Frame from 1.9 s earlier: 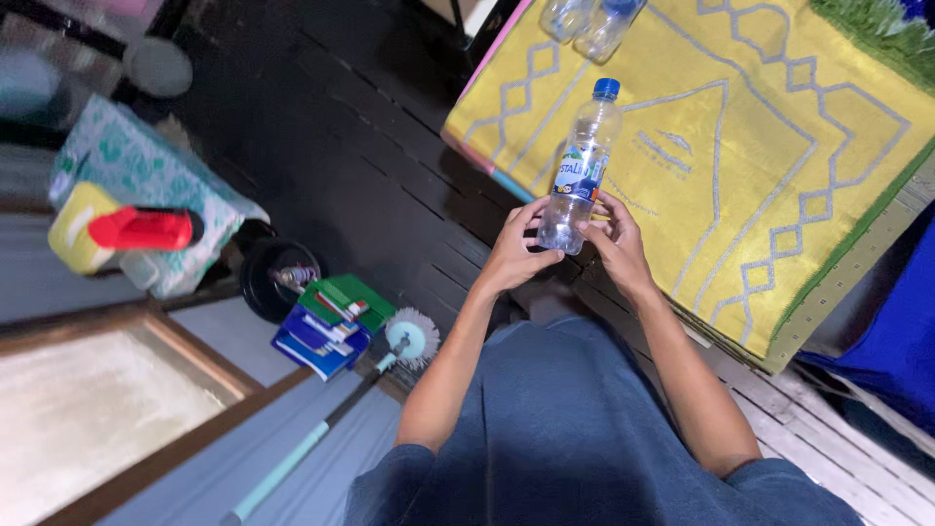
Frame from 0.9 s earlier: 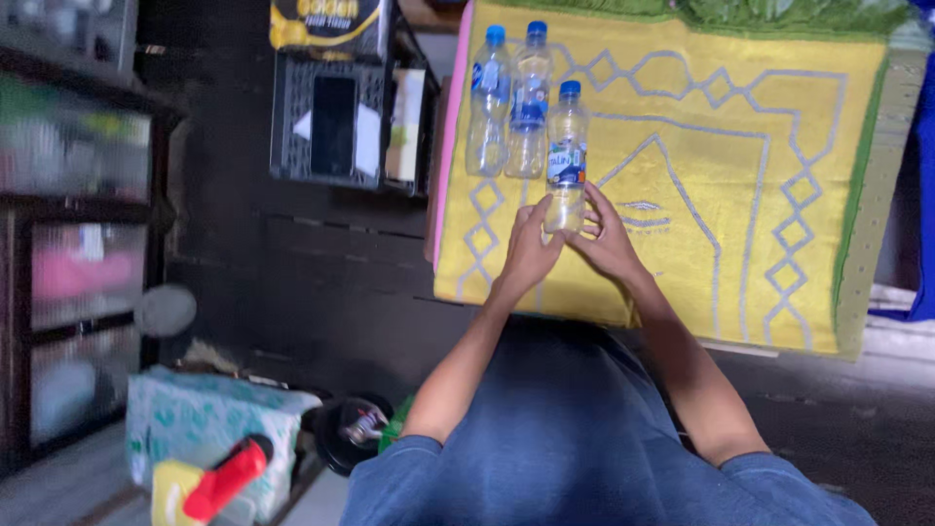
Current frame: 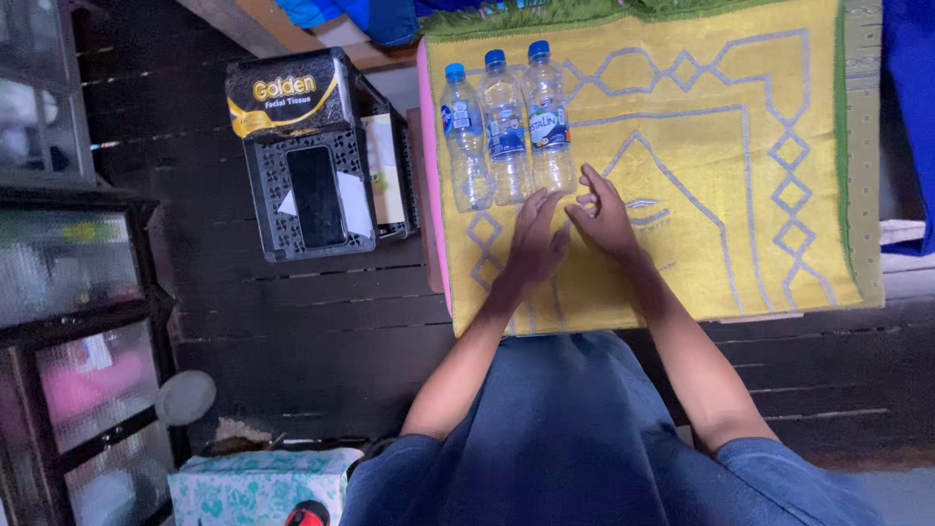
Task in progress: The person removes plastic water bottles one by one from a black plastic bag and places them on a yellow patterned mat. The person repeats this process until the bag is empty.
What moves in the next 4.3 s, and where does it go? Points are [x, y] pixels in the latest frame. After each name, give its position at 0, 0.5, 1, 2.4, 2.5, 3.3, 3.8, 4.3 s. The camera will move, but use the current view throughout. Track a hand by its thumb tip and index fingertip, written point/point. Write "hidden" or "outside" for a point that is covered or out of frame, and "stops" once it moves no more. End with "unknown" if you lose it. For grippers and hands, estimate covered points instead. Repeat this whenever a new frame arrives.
left hand: [566, 226]/[558, 191] [629, 235]/[636, 197] [733, 288]/[756, 257] outside outside outside outside outside
right hand: [569, 210]/[586, 166] [654, 243]/[682, 208] [762, 312]/[792, 290] outside outside outside outside outside

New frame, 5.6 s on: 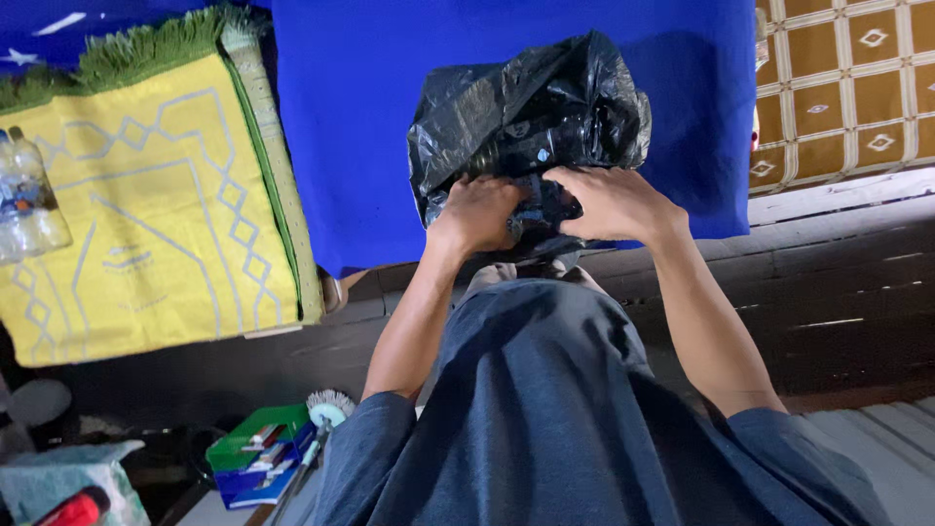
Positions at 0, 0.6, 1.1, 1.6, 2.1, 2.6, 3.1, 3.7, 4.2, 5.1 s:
clear Ombe bottle with blue cap: [529, 155] [545, 143] [553, 104] [557, 101] [435, 194] [346, 315] [294, 415] [186, 412] [116, 398] [97, 293]
left hand: [510, 236]/[527, 195] [515, 191]/[501, 126] [542, 163]/[529, 104] [538, 177]/[513, 120] [448, 268]/[400, 239] [361, 376]/[328, 362] [314, 453]/[285, 450] [211, 452]/[181, 450] [128, 443]/[108, 440] [89, 356]/[71, 338]
right hand: [566, 228]/[550, 172] [576, 175]/[605, 93] [575, 162]/[568, 124] [589, 148]/[563, 108] [470, 243]/[446, 192] [367, 348]/[346, 318] [312, 448]/[288, 424] [191, 432]/[182, 411] [116, 424]/[109, 401] [96, 343]/[94, 309]

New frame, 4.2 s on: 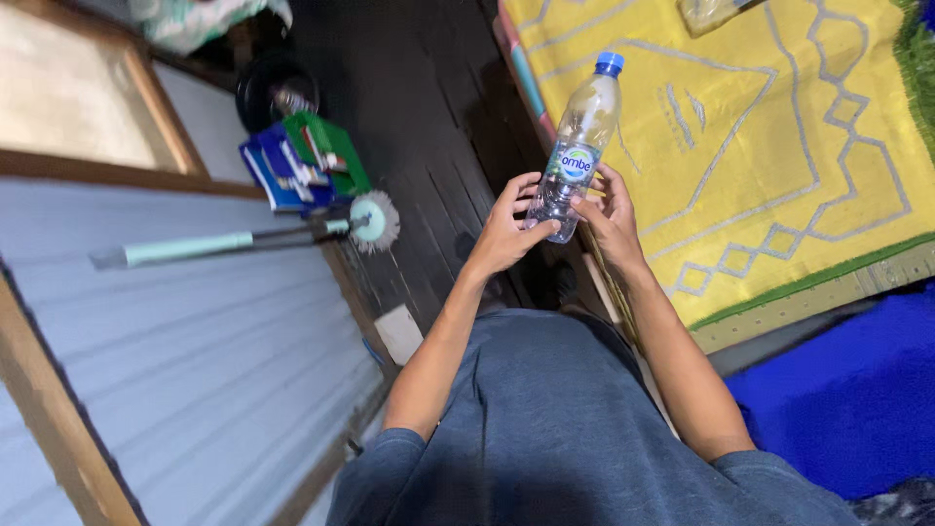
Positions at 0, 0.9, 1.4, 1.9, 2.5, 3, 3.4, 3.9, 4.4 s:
clear Ombe bottle with blue cap: [579, 150] [709, 93] [736, 69] [772, 62] stops
left hand: [557, 228]/[540, 177] [641, 103]/[661, 62] [668, 79]/[695, 40] [678, 91]/[718, 51] [693, 127]/[738, 106] [682, 206]/[722, 206] [648, 334]/[685, 347] [646, 474]/[678, 496] outside
right hand: [576, 199]/[591, 163] [661, 112]/[711, 97] [675, 90]/[737, 72] [707, 91]/[761, 77] [695, 173]/[727, 178] [664, 280]/[671, 274] [617, 378]/[629, 377] [615, 488]/[626, 489] outside

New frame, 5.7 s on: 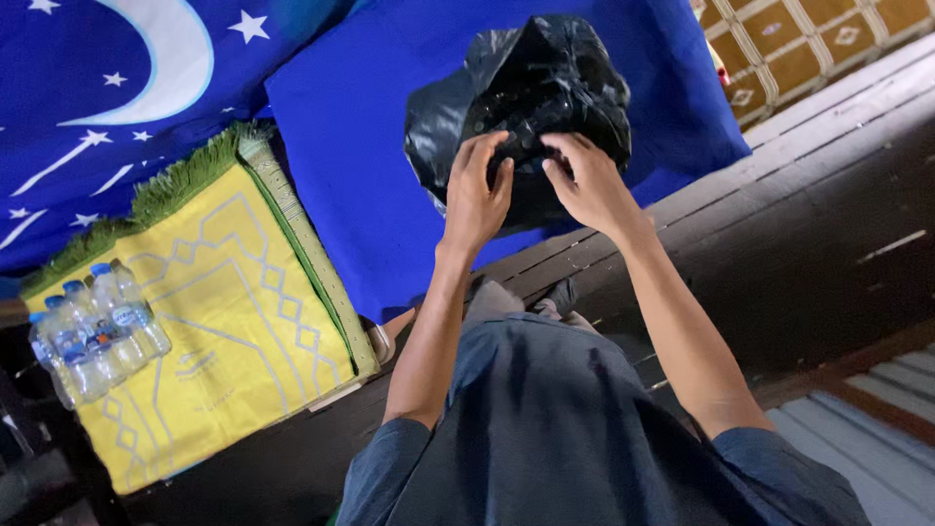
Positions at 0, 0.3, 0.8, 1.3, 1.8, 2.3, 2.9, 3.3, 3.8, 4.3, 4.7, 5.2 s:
clear bottle with blue cartoon label: hidden hidden hidden [542, 119] [521, 62] [380, 222] [286, 406] [262, 403] [205, 377] [172, 328] [167, 301] [180, 280]
black plastic bag: [519, 120] [517, 130] [525, 142] [510, 153] [470, 183] stops
left hand: [509, 161]/[503, 134] [508, 177]/[494, 131] [514, 175]/[499, 131] [509, 162]/[489, 111] [507, 143]/[459, 99] [436, 307]/[347, 278] [339, 463]/[280, 454] [294, 450]/[259, 441] [233, 411]/[206, 407] [186, 378]/[169, 369] [171, 357]/[156, 344] [172, 365]/[147, 350]
right hand: [547, 162]/[543, 137] [547, 162]/[553, 135] [560, 138]/[571, 124] [566, 132]/[569, 111] [522, 141]/[515, 102] [428, 270]/[401, 223] [328, 431]/[304, 398] [281, 415]/[278, 393] [236, 391]/[231, 370] [207, 363]/[200, 338] [197, 342]/[191, 315] [232, 336]/[233, 312]

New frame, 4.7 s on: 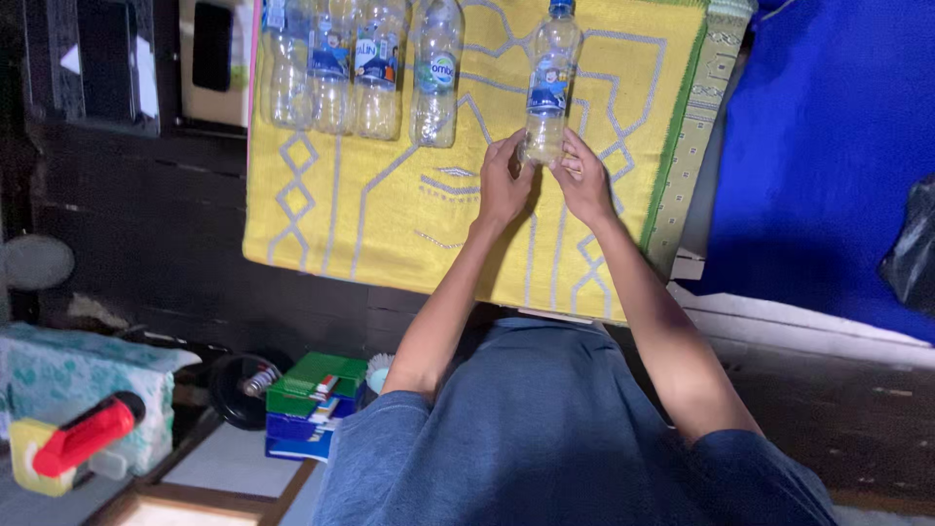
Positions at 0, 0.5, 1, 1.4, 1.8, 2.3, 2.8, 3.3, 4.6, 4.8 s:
clear bottle with blue cartoon label: [551, 85] [607, 77] stops
black plastic bag: [913, 248] [913, 248] [913, 248] [913, 248] [913, 248] [913, 248] [913, 248] [933, 198] [861, 208] [878, 205]
left hand: [532, 164]/[521, 131] [536, 176]/[529, 136] [634, 230]/[644, 195] [792, 329]/[814, 305] [918, 390]/outside outside outside outside outside outside
right hand: [552, 166]/[567, 128] [591, 189]/[611, 164] [671, 250]/[685, 233] [820, 354]/[836, 340] [916, 409]/outside outside outside outside outside outside

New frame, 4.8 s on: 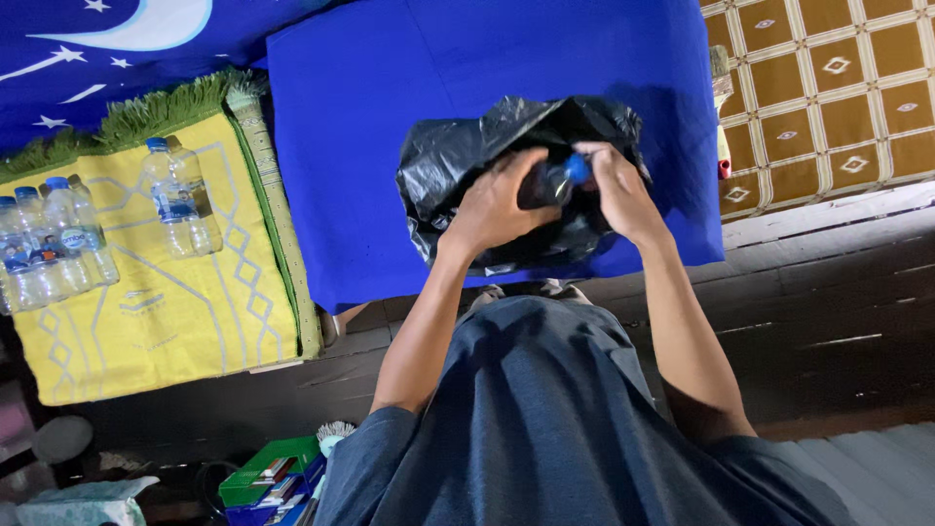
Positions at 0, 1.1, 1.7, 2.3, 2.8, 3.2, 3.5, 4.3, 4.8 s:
clear bottle with blue and white label: [544, 181] [333, 276] [202, 408] [110, 399] [84, 352] [88, 299] [88, 273] [78, 244] [58, 249]
black plastic bag: [519, 184] [545, 174] stops
left hand: [554, 216]/[538, 151] [376, 329]/[339, 294] [250, 423]/[243, 413] [179, 413]/[159, 407] [142, 375]/[131, 364] [144, 327]/[134, 316] [142, 308]/[129, 292] [136, 283]/[128, 264] [112, 300]/[98, 284]
right hand: [596, 159]/[578, 150] [378, 317]/[363, 253] [261, 424]/[238, 377] [177, 419]/[152, 371] [147, 376]/[142, 331] [147, 333]/[151, 305] [149, 308]/[158, 291] [143, 302]/[134, 280] [152, 303]/[142, 288]

